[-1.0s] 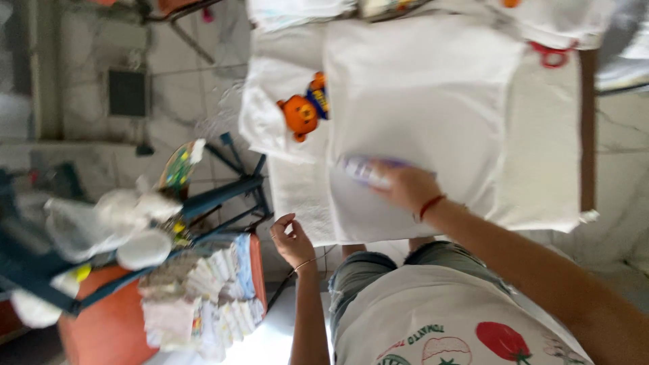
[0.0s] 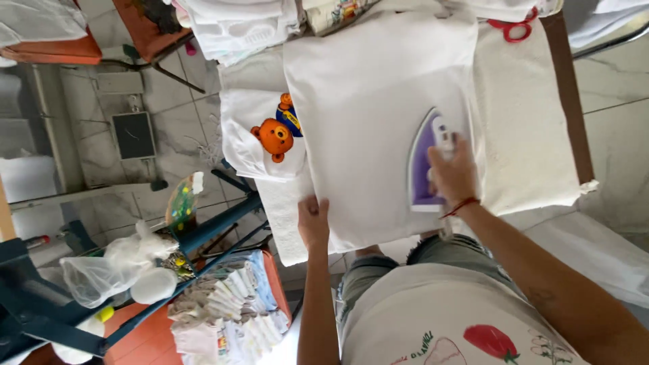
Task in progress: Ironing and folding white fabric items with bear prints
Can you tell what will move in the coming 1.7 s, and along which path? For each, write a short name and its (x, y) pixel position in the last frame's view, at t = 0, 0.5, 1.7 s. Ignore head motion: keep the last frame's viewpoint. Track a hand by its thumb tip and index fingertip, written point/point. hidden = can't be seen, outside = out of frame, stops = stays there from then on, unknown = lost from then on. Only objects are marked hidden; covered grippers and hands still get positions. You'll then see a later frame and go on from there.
purple and white iron: (433, 162) (359, 207) (410, 206)
plain white cloth: (383, 132) (393, 121) (388, 139)
left hand: (326, 199)/(314, 199) (292, 215)/(290, 214) (336, 249)/(336, 256)
right hand: (425, 150)/(441, 134) (334, 222)/(335, 190) (400, 231)/(382, 215)

